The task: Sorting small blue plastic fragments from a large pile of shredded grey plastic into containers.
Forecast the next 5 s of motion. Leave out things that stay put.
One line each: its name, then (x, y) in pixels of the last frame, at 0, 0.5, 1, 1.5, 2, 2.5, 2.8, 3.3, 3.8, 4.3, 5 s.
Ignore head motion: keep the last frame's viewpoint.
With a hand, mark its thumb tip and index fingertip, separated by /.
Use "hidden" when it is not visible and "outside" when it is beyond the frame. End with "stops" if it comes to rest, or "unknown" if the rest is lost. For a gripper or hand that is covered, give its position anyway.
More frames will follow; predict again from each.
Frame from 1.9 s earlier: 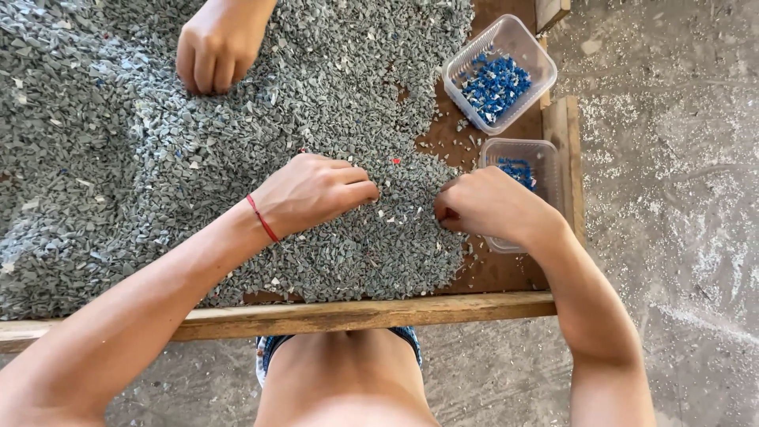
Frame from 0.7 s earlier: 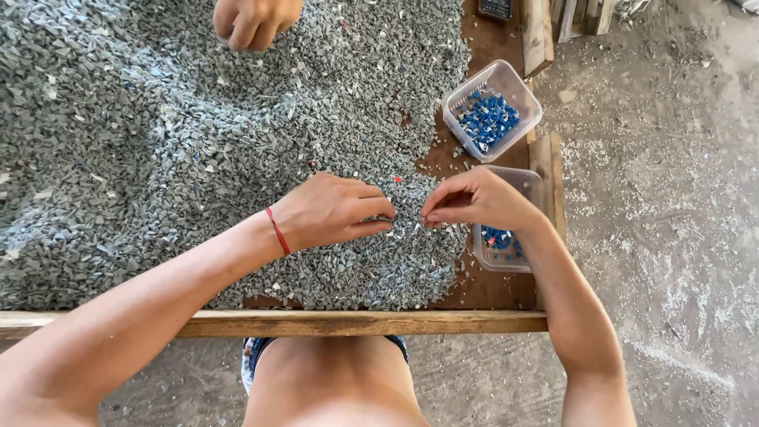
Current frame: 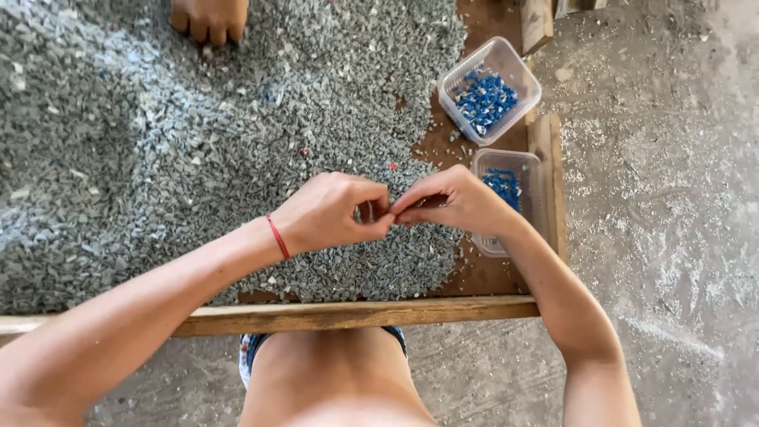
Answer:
handful of grey plastic shreds: hidden hidden hidden hidden hidden hidden hidden (298, 102) (338, 159) (366, 171) (360, 179)
left hand: (394, 222)/(382, 223) (383, 206)/(370, 201) (374, 242)/(381, 221) (354, 167)/(393, 162) (362, 216)/(380, 185) (360, 167)/(354, 123) (282, 119)/(261, 75) (307, 142)/(288, 113) (335, 201)/(329, 183) (383, 191)/(372, 189) (372, 202)/(368, 194)
right hand: (401, 218)/(393, 212) (421, 240)/(420, 199) (434, 179)/(413, 166) (454, 163)/(406, 169) (408, 209)/(396, 190) (411, 220)/(402, 208) (362, 203)/(359, 182) (266, 115)/(277, 77) (339, 166)/(334, 129) (383, 174)/(378, 151) (387, 162)/(373, 156)

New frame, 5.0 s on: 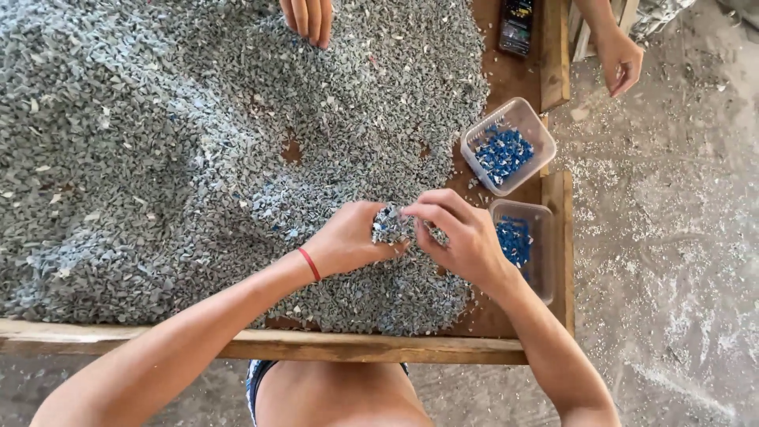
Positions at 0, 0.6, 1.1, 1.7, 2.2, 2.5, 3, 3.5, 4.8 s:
handful of grey plastic shreds: (390, 225) (389, 232) (397, 238) (402, 244) (396, 245) (395, 247) (399, 249) stops
left hand: (400, 248)/(396, 239) (399, 255)/(389, 246) (405, 262)/(399, 252) (421, 271)/(409, 227) (405, 270)/(397, 262) (404, 271)/(393, 263) (409, 279)/(393, 269) (424, 273)/(422, 251) (411, 268)/(411, 254)
right hand: (418, 217)/(407, 212) (390, 235)/(391, 235) (422, 233)/(422, 231) (503, 232)/(491, 214) (399, 255)/(400, 250) (396, 252)/(396, 251) (445, 245)/(441, 240) (489, 245)/(492, 241) (407, 270)/(403, 266)

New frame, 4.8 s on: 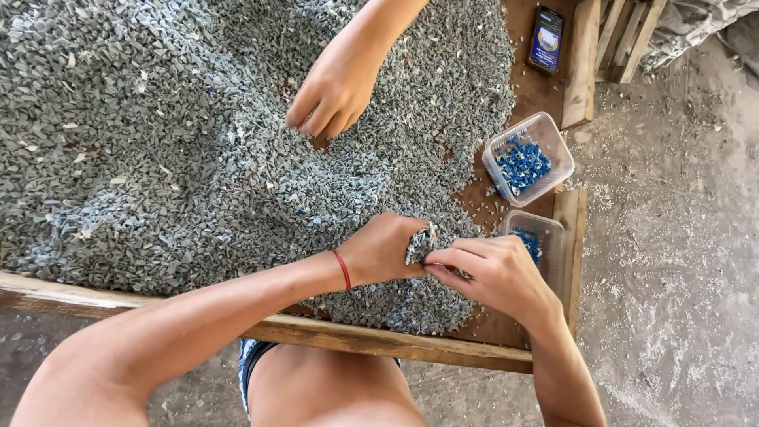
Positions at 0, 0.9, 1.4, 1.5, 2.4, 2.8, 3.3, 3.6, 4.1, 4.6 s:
handful of grey plastic shreds: (421, 244) (416, 245) (422, 232) (414, 229) (413, 223) (413, 226) (410, 220) (410, 225) (415, 209) hidden
left hand: (429, 266)/(430, 251) (419, 265)/(421, 250) (437, 253)/(432, 248) (442, 236)/(402, 215) (433, 178)/(429, 198) (450, 212)/(451, 224) (439, 217)/(443, 221) (434, 192)/(442, 191) (379, 139)/(445, 157) (414, 185)/(429, 184)
right hand: (431, 265)/(428, 262) (422, 268)/(432, 275) (473, 258)/(477, 254) (509, 248)/(510, 242) (467, 215)/(472, 196) (443, 215)/(449, 191) (446, 212)/(449, 182) (467, 207)/(472, 194) (534, 241)/(524, 237) (526, 261)/(522, 259)

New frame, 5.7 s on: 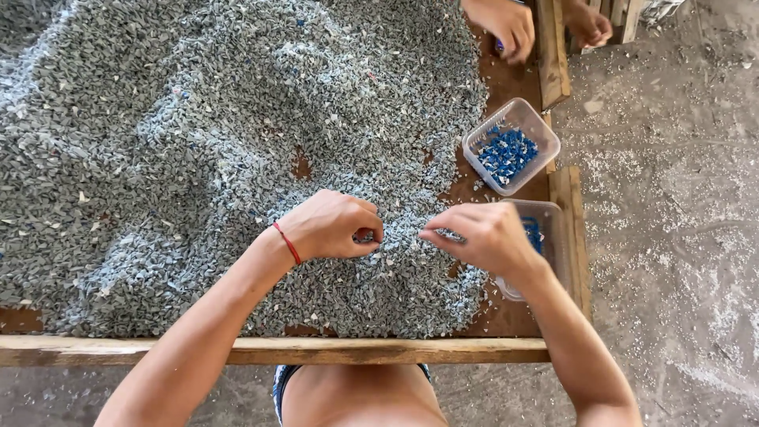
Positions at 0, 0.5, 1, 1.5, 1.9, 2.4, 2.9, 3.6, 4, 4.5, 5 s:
left hand: (375, 247)/(368, 242) (397, 246)/(394, 243) (363, 236)/(346, 232) (387, 232)/(385, 224) (383, 240)/(383, 233) (400, 240)/(396, 238) (405, 247)/(413, 245) (403, 233)/(410, 227) (394, 226)/(393, 224) (396, 224)/(388, 220) (402, 238)/(391, 239)
right hand: (426, 234)/(429, 234) (404, 251)/(401, 246) (506, 241)/(500, 234) (515, 260)/(509, 252) (499, 225)/(496, 218) (416, 241)/(409, 236) (412, 247)/(408, 250) (520, 238)/(531, 238) (517, 251)/(524, 252) (509, 251)/(515, 257) (514, 254)/(510, 258)

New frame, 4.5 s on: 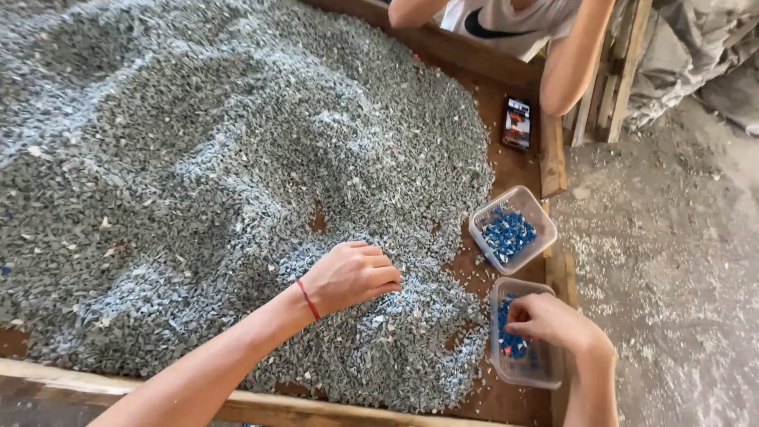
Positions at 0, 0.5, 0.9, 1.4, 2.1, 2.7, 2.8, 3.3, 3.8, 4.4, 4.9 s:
left hand: (402, 289)/(393, 284) (405, 304)/(394, 303) (410, 315)/(413, 311) (406, 284)/(417, 281) (399, 298)/(405, 288) (396, 298)/(403, 288) (398, 296)/(403, 291) (416, 289)/(418, 283) (426, 299)/(423, 294) (416, 284)/(421, 284) (383, 298)/(389, 294)
right hand: (506, 329)/(512, 336) (511, 333)/(507, 337) (518, 337)/(514, 337) (513, 340)/(522, 343) (451, 280)/(446, 280) (429, 284)/(433, 282) (428, 283)/(432, 281) (441, 278)/(435, 281) (425, 297)/(421, 296) (423, 296)/(420, 289) (430, 288)/(431, 284)

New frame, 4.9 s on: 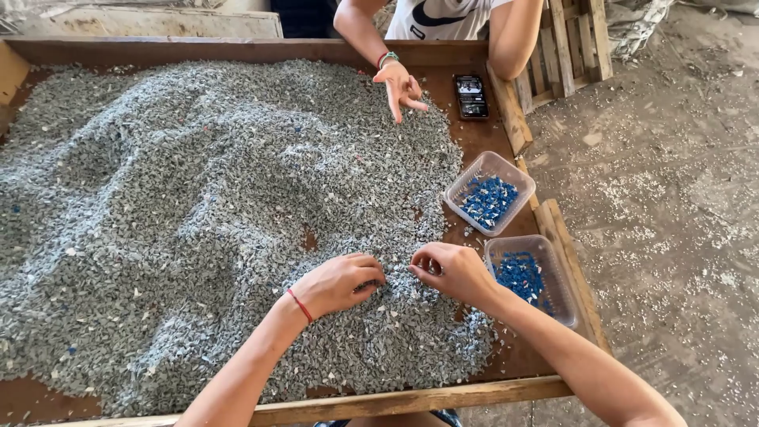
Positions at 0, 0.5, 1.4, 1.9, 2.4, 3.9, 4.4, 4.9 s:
left hand: (373, 289)/(379, 284) (375, 290)/(375, 286) (380, 285)/(379, 282) (402, 292)/(399, 284) (394, 280)/(395, 275) (400, 284)/(401, 280) (407, 292)/(405, 277) (408, 290)/(402, 276)
right hand: (413, 267)/(414, 264) (411, 269)/(411, 266) (412, 273)/(411, 268) (403, 294)/(399, 283) (405, 277)/(402, 265) (413, 276)/(413, 275) (514, 274)/(516, 276) (513, 277)/(503, 277)

